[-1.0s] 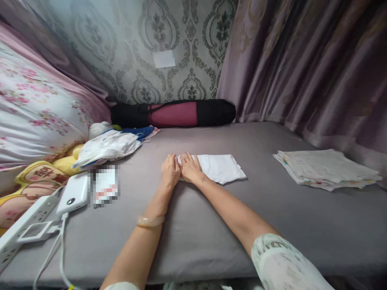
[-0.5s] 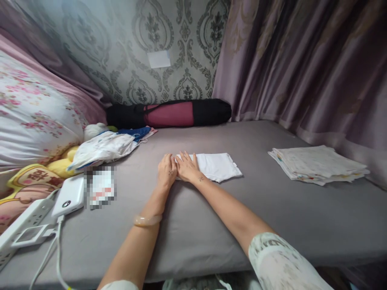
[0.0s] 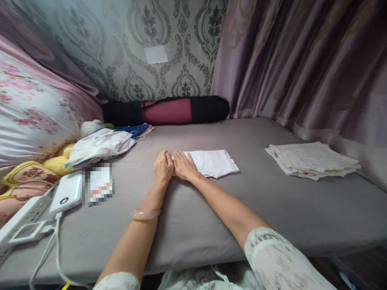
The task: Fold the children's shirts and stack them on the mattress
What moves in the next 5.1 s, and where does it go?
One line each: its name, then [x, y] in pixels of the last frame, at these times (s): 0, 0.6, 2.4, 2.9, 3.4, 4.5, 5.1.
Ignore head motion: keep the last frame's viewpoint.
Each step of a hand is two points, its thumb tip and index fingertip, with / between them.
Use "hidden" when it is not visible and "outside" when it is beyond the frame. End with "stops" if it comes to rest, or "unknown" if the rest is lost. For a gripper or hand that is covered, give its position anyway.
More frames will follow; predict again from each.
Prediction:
folded white children's shirt: [206, 164] [206, 163] [197, 165] [247, 154] [319, 148] [306, 157] [317, 156]
left hand: [169, 154]/[169, 151] [186, 161]/[186, 154] unknown
right hand: [174, 160]/[173, 153] [196, 161]/[194, 153] [223, 164]/[225, 165] [283, 156]/[278, 155] [354, 141]/[357, 137] [335, 145]/[332, 143] [287, 149]/[285, 144]

